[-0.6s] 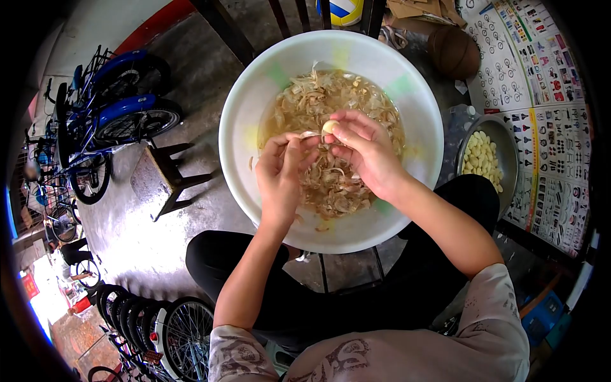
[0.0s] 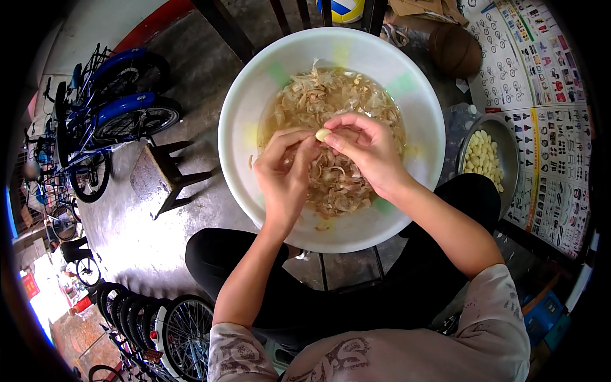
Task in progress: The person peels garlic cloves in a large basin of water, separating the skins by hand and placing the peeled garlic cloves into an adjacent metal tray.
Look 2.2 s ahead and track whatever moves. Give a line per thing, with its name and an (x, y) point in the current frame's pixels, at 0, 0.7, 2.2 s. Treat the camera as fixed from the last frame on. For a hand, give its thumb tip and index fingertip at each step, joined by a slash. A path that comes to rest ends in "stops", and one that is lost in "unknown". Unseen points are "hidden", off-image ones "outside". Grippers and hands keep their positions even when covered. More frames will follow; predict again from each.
pale garlic clove: (323, 135) (320, 149) hidden
left hand: (312, 141)/(312, 135) (300, 147)/(303, 144) (272, 124)/(277, 104)
right hand: (328, 137)/(325, 127) (317, 158)/(315, 143) (380, 151)/(375, 148)

